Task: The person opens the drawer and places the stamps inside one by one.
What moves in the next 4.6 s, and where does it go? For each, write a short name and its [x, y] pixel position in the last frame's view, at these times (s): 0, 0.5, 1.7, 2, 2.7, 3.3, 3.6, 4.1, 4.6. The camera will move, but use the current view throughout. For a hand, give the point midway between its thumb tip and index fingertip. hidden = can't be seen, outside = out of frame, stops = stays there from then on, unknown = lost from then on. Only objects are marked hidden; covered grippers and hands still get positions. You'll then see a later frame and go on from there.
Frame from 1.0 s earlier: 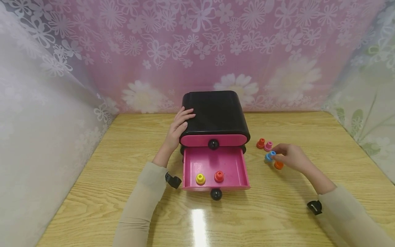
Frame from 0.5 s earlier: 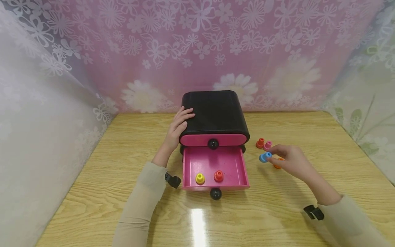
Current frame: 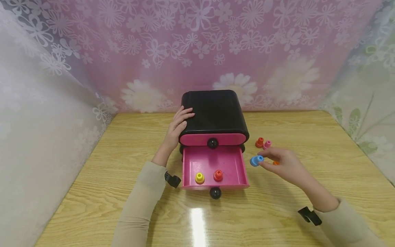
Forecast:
blue stamp: [257, 161] [248, 163] [235, 169] [234, 171] stops
right hand: [262, 159] [252, 163] [238, 170] [236, 173] [235, 176] [236, 174] [236, 174] [236, 174] [235, 184]

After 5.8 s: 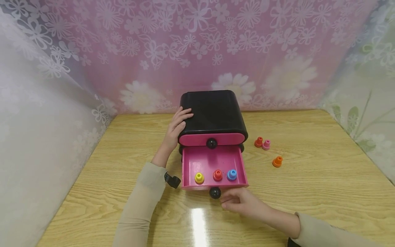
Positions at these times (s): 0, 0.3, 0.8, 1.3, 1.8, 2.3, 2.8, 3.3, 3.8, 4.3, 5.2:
pink drawer with black knob: [214, 169] [214, 169] [215, 169] [212, 166] [212, 164] [212, 160] [211, 158] [211, 155] [212, 151] stops
right hand: [225, 202] [222, 198] [221, 194] [219, 188] [219, 182] [218, 173] [217, 168] [218, 161] [218, 157] [220, 160] [216, 167]

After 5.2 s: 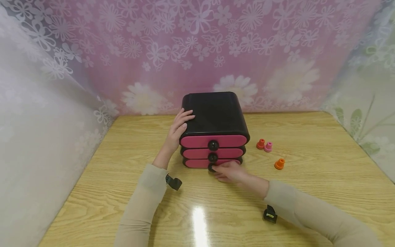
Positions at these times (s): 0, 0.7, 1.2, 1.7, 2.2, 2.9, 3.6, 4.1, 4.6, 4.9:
pink drawer with black knob: [212, 164] [213, 166] [213, 169] [213, 172] stops
right hand: [218, 169] [217, 172] [217, 180] [217, 187] [218, 193] [219, 194] [219, 195] [225, 195] [230, 185] [233, 179]

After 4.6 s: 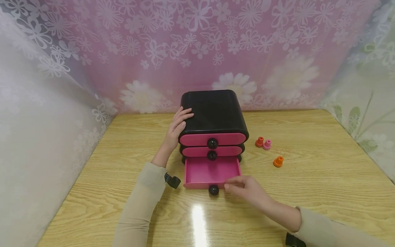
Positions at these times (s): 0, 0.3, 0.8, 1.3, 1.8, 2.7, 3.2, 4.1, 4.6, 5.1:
right hand: [229, 183] [233, 177] [243, 169] [250, 165] [256, 163] [271, 156] [278, 152] [283, 151] [282, 157] [283, 160]

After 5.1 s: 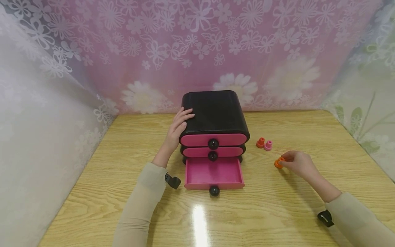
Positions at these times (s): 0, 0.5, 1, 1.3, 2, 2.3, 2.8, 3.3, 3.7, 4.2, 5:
orange stamp: [279, 163] [278, 163] [269, 163] [264, 164] [253, 166] [246, 167] [231, 169] [216, 170] [207, 172] [200, 175] [196, 177]
right hand: [284, 160] [283, 160] [275, 160] [269, 162] [258, 164] [251, 164] [235, 168] [221, 170] [212, 170] [204, 173] [199, 176]

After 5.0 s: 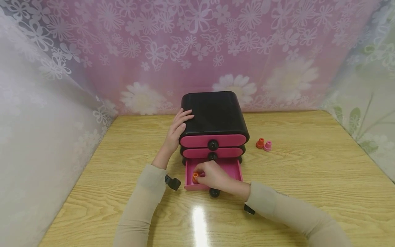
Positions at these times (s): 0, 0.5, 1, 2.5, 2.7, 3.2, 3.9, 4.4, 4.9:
right hand: [198, 177] [198, 177] [198, 177] [229, 165] [235, 161] [250, 155] [259, 148] [264, 146] [268, 142]

